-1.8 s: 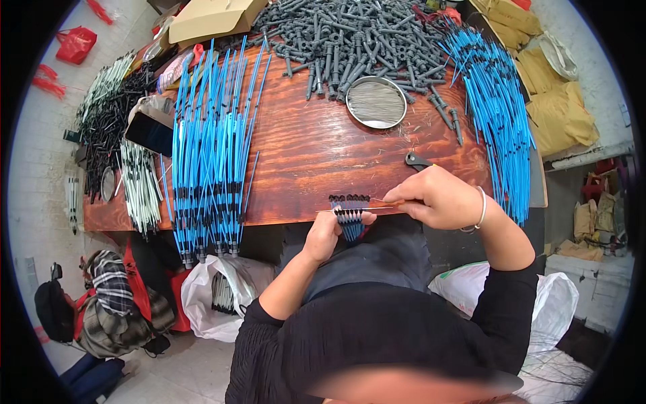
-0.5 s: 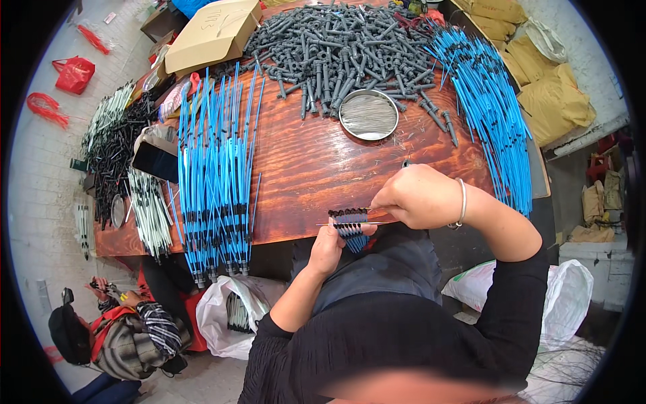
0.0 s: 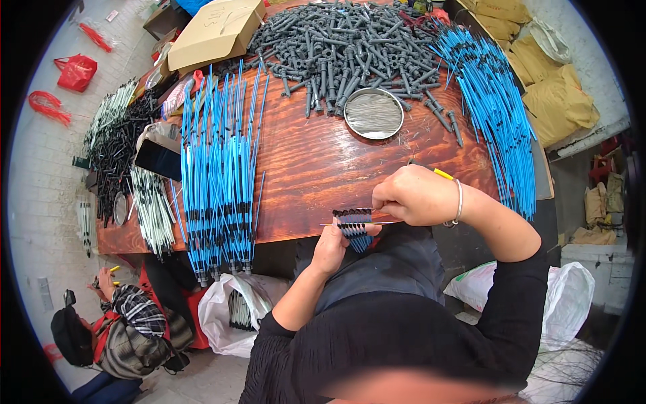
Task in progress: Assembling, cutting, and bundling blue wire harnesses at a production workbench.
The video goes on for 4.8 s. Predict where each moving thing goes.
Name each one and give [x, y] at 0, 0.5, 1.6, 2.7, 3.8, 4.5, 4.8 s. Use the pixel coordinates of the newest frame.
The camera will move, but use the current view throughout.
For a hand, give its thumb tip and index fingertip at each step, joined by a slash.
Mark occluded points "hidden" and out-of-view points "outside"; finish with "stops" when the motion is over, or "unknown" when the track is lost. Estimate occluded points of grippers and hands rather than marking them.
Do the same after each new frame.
bundle of blue ribs with black joints: [355, 228] [355, 229] [357, 229] [357, 228] [359, 225] [330, 300] [338, 312]
thin metal wire: [369, 210] [375, 208] [369, 211] [367, 206] [350, 204] [312, 379] [300, 383]
left hand: [334, 219]/[370, 223] [336, 223]/[368, 225] [341, 223]/[371, 227] [333, 218]/[375, 222] [335, 213]/[375, 220] [343, 338]/[352, 332] [342, 344]/[347, 345]
right hand: [388, 209]/[386, 209] [404, 209]/[403, 205] [398, 214]/[397, 214] [405, 206]/[399, 203] [389, 201]/[386, 191] [371, 290]/[346, 241] [388, 305]/[345, 248]

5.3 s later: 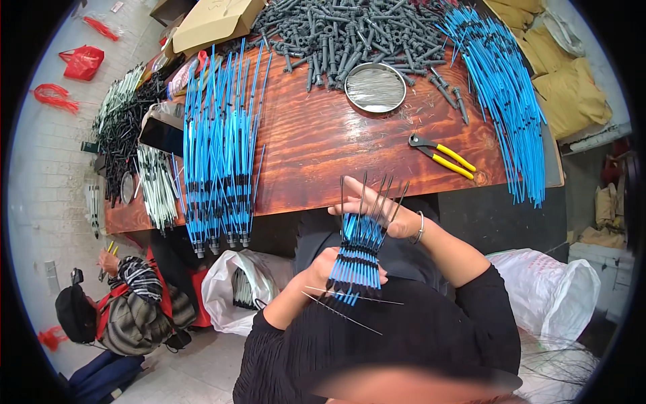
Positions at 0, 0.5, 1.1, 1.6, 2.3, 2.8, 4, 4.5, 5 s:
bundle of blue ribs with black joints: [358, 252] [369, 220] [362, 211] [360, 207] [369, 203] [364, 194] stops
thin metal wire: [343, 314] hidden hidden hidden [382, 201] [373, 209] [373, 214] stops
thin metal wire: hidden hidden hidden hidden hidden hidden [393, 159] [369, 153] [362, 155]
left hand: [365, 280]/[376, 274] [384, 244]/[394, 234] [376, 215]/[370, 196] [381, 213]/[383, 196] [378, 221]/[380, 204] [374, 222]/[379, 198] [374, 222]/[378, 196] unknown
right hand: [402, 238]/[346, 181] [393, 147]/[391, 132] [341, 182]/[363, 183] [342, 181]/[368, 183] [346, 171]/[347, 168] [386, 93]/[388, 94] [408, 161]/[403, 161] [392, 158]/[394, 156] [397, 159]/[389, 146]

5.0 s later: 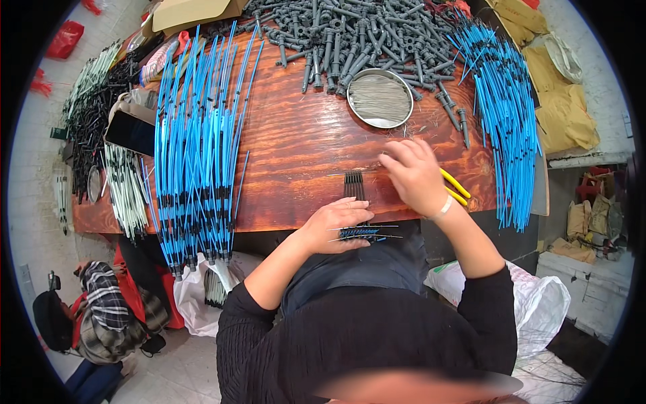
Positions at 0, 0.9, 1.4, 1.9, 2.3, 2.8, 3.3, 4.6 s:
bundle of blue ribs with black joints: [356, 216] [386, 234] [371, 243] [384, 230] [379, 225] [378, 221] [375, 216] [350, 224]
gray plastic notched runner: hidden hidden hidden hidden hidden [335, 14] [323, 167] [319, 208]
left hand: [366, 243]/[372, 216] [378, 248]/[380, 234] [376, 254]/[376, 244] [317, 111]/[307, 101] [342, 24]/[328, 17] [343, 22]/[331, 20] [318, 162]/[322, 146] [331, 218]/[309, 187]
right hand: [395, 180]/[389, 165] [369, 262]/[369, 246] [362, 253]/[360, 244] [375, 235]/[369, 233] [372, 230]/[367, 228] [374, 225]/[366, 224] [370, 216]/[362, 214] [341, 228]/[333, 218]

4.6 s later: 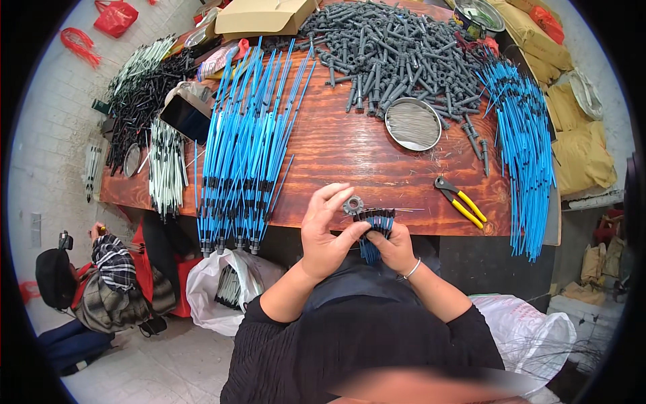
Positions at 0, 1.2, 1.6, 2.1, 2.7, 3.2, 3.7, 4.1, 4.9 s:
bundle of blue ribs with black joints: [376, 230] [367, 239] [360, 244] [364, 251] [366, 243] [366, 245] [368, 233] [363, 223] [361, 233]
gray plastic notched runner: [353, 206] [345, 228] [342, 238] [347, 248] [350, 239] [349, 241] [360, 215] [348, 203] [344, 212]
left hand: [361, 218]/[347, 186] [353, 246]/[353, 216] [344, 259]/[355, 230] [347, 268]/[357, 240] [348, 262]/[356, 231] [343, 264]/[355, 233] [355, 229]/[356, 205] [350, 216]/[345, 196] [345, 223]/[342, 199]
right hand: [367, 233]/[362, 224] [360, 240]/[362, 232] [359, 249]/[355, 239] [364, 255]/[362, 247] [364, 246]/[366, 241] [362, 254]/[358, 243] [365, 235]/[358, 235] [362, 225]/[360, 215] [363, 235]/[356, 222]

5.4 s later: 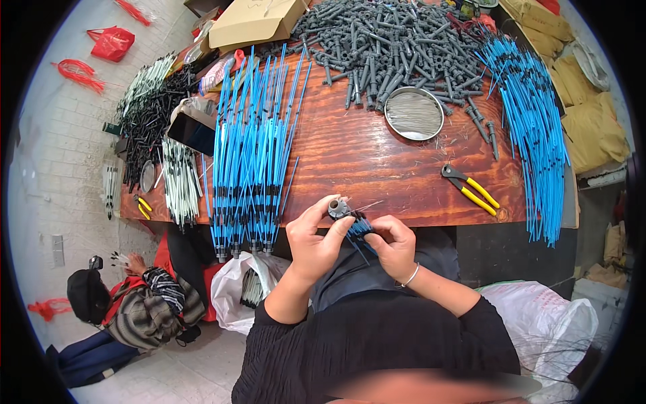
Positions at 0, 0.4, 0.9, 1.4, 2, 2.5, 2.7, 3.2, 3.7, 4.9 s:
bundle of blue ribs with black joints: [358, 228] [358, 236] [354, 239] [350, 240] [349, 243] [351, 246] [360, 252] [355, 249] stops
gray plastic notched runner: [338, 208] [337, 217] [330, 226] [334, 230] [333, 237] [316, 242] [339, 246] [344, 247] [348, 240] [352, 243]
yellow-handled cutting pliers: [470, 189] [470, 189] [470, 189] [470, 189] [470, 189] [462, 183] [467, 185] [411, 224] [403, 208] [406, 226]
left hand: [349, 219]/[336, 196] [353, 231]/[347, 204] [349, 233]/[341, 214] [366, 238]/[350, 219] [358, 236]/[347, 228] [342, 234]/[334, 237] [364, 240]/[353, 242] [375, 251]/[365, 228] [383, 248]/[364, 209] [385, 255]/[370, 219]
right hand: [366, 233]/[366, 225] [363, 237]/[363, 233] [363, 241]/[360, 237] [363, 242]/[363, 241] [360, 247]/[362, 249] [460, 197]/[460, 174] [478, 203]/[477, 179] [431, 219]/[412, 198] [414, 198]/[388, 182] [425, 218]/[402, 205]

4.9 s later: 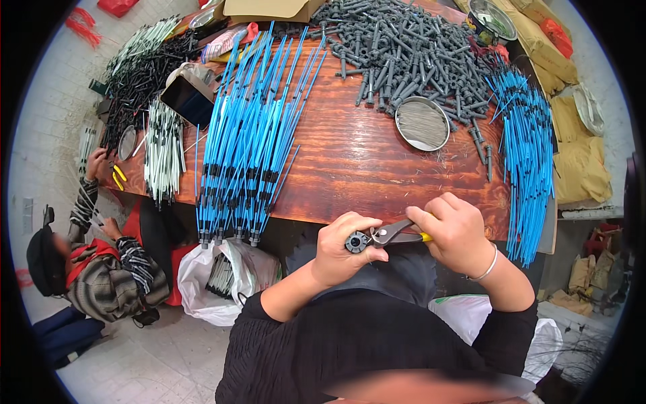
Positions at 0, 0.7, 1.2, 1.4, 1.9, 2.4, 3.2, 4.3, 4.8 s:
bundle of blue ribs with black joints: [361, 245] [362, 250] [364, 250] [365, 261] [365, 254] [370, 255] [363, 244] [366, 255] [365, 251]
gray plastic notched runner: [356, 242] [358, 247] [361, 247] [363, 259] [363, 251] [368, 253] [348, 243] [351, 256] [350, 251]
yellow-handled cutting pliers: [414, 232] [416, 251] [418, 253] [416, 280] [419, 254] [422, 254] [407, 256] [409, 254] [409, 250]
left hand: [389, 258]/[378, 221] [385, 277]/[379, 238] [387, 275]/[382, 236] [386, 285]/[388, 247] [388, 286]/[389, 246] [389, 287]/[390, 241] [378, 285]/[370, 211] [366, 301]/[380, 228] [375, 293]/[379, 224]
right hand: [429, 227]/[412, 211] [421, 270]/[427, 241] [430, 267]/[438, 248] [425, 303]/[424, 299] [427, 277]/[435, 252] [435, 266]/[444, 255] [418, 273]/[415, 250] [422, 267]/[415, 253] [428, 262]/[422, 241]

